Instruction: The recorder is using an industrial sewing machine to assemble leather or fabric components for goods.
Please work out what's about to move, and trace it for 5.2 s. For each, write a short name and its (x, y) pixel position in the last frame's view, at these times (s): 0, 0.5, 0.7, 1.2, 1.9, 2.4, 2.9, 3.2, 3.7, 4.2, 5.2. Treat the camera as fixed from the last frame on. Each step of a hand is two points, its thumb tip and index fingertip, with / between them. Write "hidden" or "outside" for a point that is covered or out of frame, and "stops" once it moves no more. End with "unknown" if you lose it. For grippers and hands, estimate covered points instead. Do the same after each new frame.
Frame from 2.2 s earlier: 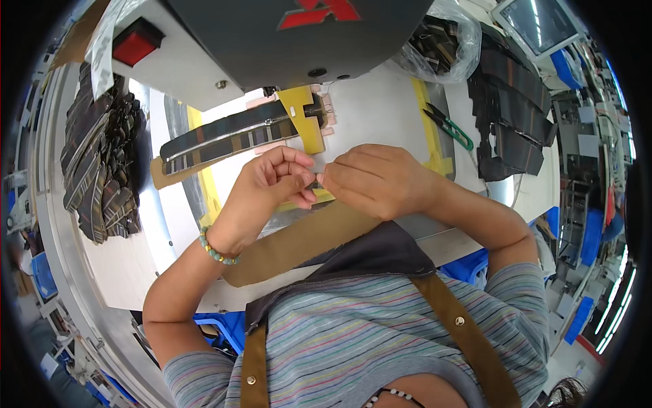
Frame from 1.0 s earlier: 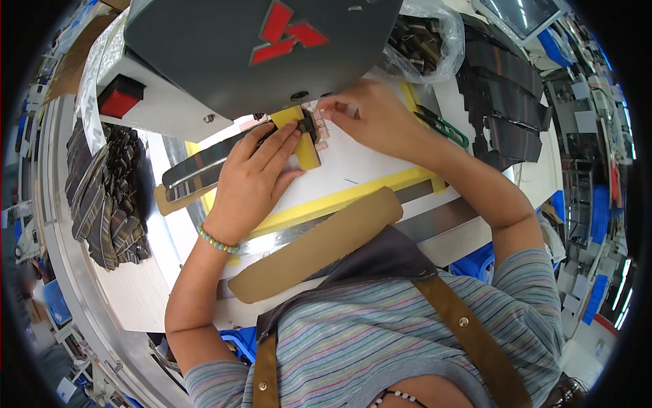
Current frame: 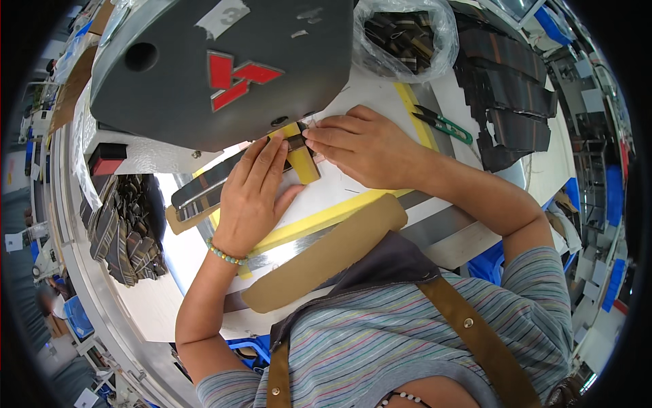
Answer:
striped zipper panel with tan lining: (212, 185) (212, 185) (208, 178) (199, 177) (210, 185) (242, 165) stops
dark fabric strip with red stripes: hidden hidden hidden hidden hidden hidden hidden (508, 126) (430, 133) (428, 103) (424, 93)
tan fabric strip with rounded ends: (326, 254) (326, 254) (326, 254) (326, 254) (326, 254) (355, 236) (337, 222) (352, 225) (318, 238) stops
left hand: (297, 186)/(286, 146) (298, 185)/(293, 145) (297, 171)/(290, 132) (294, 160)/(289, 122) (298, 181)/(294, 141) (332, 278)/(355, 239) (323, 258)/(337, 215) (341, 246)/(354, 214) (380, 190)/(396, 191) (321, 176)/(322, 174) (318, 179)/(314, 138)
right hand: (331, 160)/(314, 144) (334, 138)/(323, 97) (331, 132)/(320, 98) (331, 121)/(322, 93) (339, 144)/(329, 111) (552, 96)/(550, 72) (494, 127)/(505, 128) (511, 116)/(510, 121) (402, 196)/(402, 188) (352, 165)/(349, 151) (325, 114)/(332, 106)

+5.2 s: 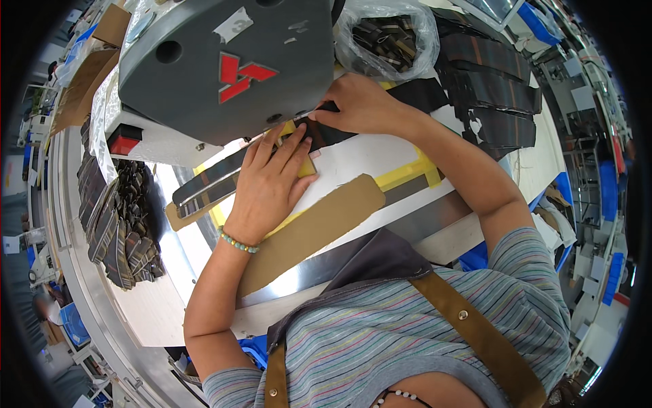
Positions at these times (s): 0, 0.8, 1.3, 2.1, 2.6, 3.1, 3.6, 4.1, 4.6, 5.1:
striped zipper panel with tan lining: (224, 177) (223, 180) (223, 179) (211, 182) (206, 173) (195, 171) (197, 166) (214, 180) stops
dark fabric strip with red stripes: (407, 96) (399, 100) (401, 99) (401, 95) (400, 89) (398, 84) (385, 83) (399, 99) (393, 100) (388, 100)
left hand: (309, 180)/(306, 141) (310, 179)/(302, 138) (308, 179)/(307, 143) (270, 167)/(282, 140) (263, 161)/(277, 131) (254, 151)/(260, 134) (252, 119)/(246, 115) (288, 136)/(283, 146) (287, 147)/(284, 143) (298, 166)/(302, 134)
right hand: (315, 119)/(323, 112) (325, 152)/(322, 141) (335, 152)/(323, 141) (334, 145)/(316, 143) (330, 138)/(314, 133) (319, 123)/(310, 112) (318, 140)/(314, 125) (335, 136)/(315, 121) (338, 148)/(316, 149) (337, 147)/(313, 140)

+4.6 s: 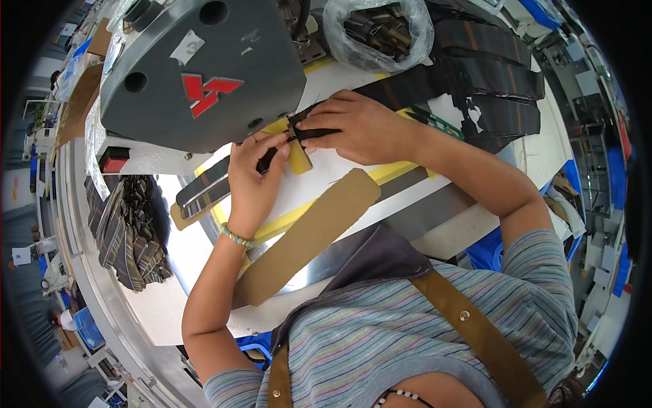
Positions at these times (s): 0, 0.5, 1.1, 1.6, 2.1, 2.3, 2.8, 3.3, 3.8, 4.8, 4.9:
striped zipper panel with tan lining: (216, 184) (216, 182) (217, 181) (217, 181) (217, 181) (215, 182) (219, 180) (216, 175) (198, 178) (207, 173) (208, 174)
dark fabric strip with red stripes: (387, 92) (381, 92) (380, 92) (381, 93) (381, 93) (379, 93) (380, 94) (384, 86) (388, 71) (346, 97) (348, 96)
left hand: (281, 147)/(279, 142) (295, 165)/(296, 133) (300, 158)/(282, 124) (298, 171)/(295, 136) (302, 173)/(295, 137) (295, 174)/(283, 137) (300, 177)/(281, 138) (297, 169)/(277, 131) (286, 153)/(265, 127) (288, 163)/(270, 129) (287, 163)/(271, 128)
right hand: (334, 144)/(311, 146) (332, 143)/(307, 138) (329, 146)/(306, 135) (330, 145)/(308, 140) (332, 145)/(308, 136) (334, 143)/(307, 137) (331, 143)/(308, 135) (331, 135)/(305, 128) (323, 111)/(308, 102) (334, 80)/(336, 72) (337, 76)/(336, 68)

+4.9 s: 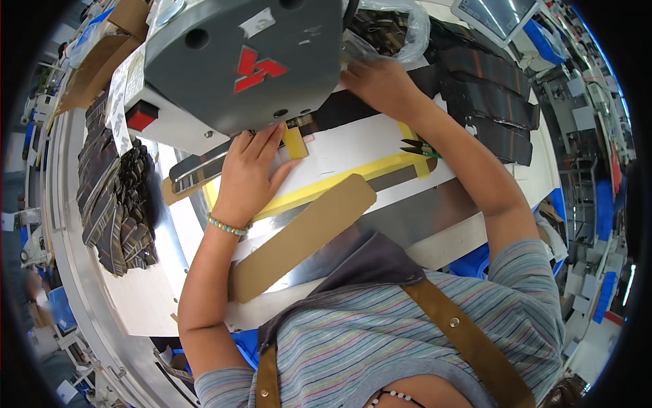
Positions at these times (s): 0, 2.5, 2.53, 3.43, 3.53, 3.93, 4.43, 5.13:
striped zipper panel with tan lining: (210, 163) (193, 173) (194, 172) (205, 168) stops
dark fabric strip with red stripes: (354, 107) (374, 95) (374, 95) stops
left hand: (289, 163)/(278, 126) (265, 174)/(260, 145) (261, 165)/(255, 138) (271, 164)/(262, 138) (271, 163)/(262, 139) unknown
right hand: (347, 86)/(347, 78) (333, 140)/(313, 129) (333, 140)/(313, 130) (337, 143)/(319, 135) (337, 142)/(319, 134) (340, 139)/(319, 130) (338, 136)/(317, 127) (337, 133)/(318, 126)

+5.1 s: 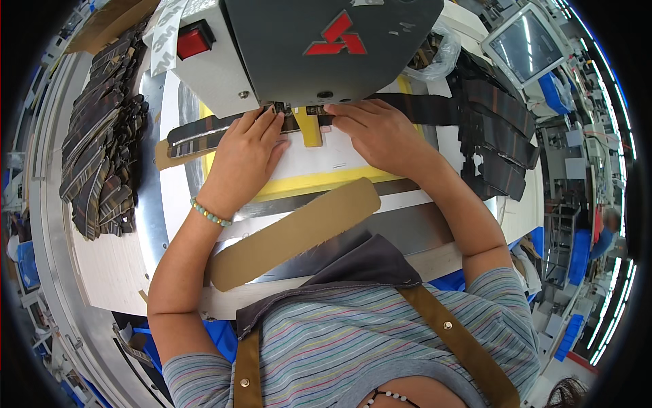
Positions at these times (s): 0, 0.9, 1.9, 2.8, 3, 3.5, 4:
striped zipper panel with tan lining: (210, 134) (211, 136) (210, 133) (297, 192) (239, 211) (245, 204) (231, 206)
dark fabric strip with red stripes: (405, 106) (404, 108) (409, 108) (410, 172) (467, 251) (409, 237) (396, 236)
green thread snips: hidden hidden hidden (440, 190) (440, 190) (407, 140) (355, 177)
left hand: (281, 144)/(279, 114) (282, 145)/(279, 120) (264, 145)/(278, 115) (260, 207)/(277, 177) (304, 232)/(330, 201) (313, 220)/(335, 197) (304, 213)/(319, 199)
right hand: (354, 133)/(339, 121) (354, 137)/(340, 126) (351, 135)/(338, 123) (339, 208)/(343, 201) (353, 247)/(354, 237) (404, 160)/(398, 139) (339, 185)/(339, 174)

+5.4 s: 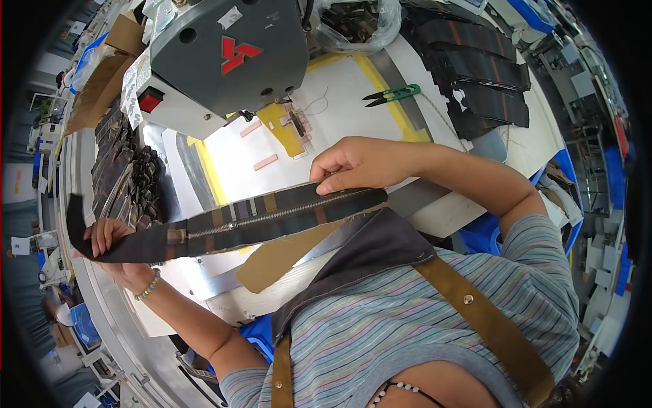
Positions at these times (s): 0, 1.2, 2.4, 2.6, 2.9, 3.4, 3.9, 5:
striped zipper panel with tan lining: (277, 216) (262, 149) (259, 148) (257, 152) (255, 153) (250, 149) (258, 148) (262, 145)
dark fabric strip with red stripes: (114, 251) (194, 191) (190, 196) (191, 205) (189, 205) (226, 202) (244, 197) (204, 194)
left hand: (74, 241)/(85, 241) (253, 140)/(245, 137) (248, 153)/(238, 137) (254, 168)/(242, 145) (242, 162)/(235, 150) (229, 151)/(226, 144) (244, 143)/(243, 139) (268, 172)/(258, 145)
right hand: (315, 192)/(316, 196) (321, 111)/(314, 74) (321, 148)/(304, 136) (323, 152)/(306, 136) (323, 150)/(304, 136) (323, 145)/(304, 134) (326, 129)/(309, 123) (327, 146)/(308, 132)

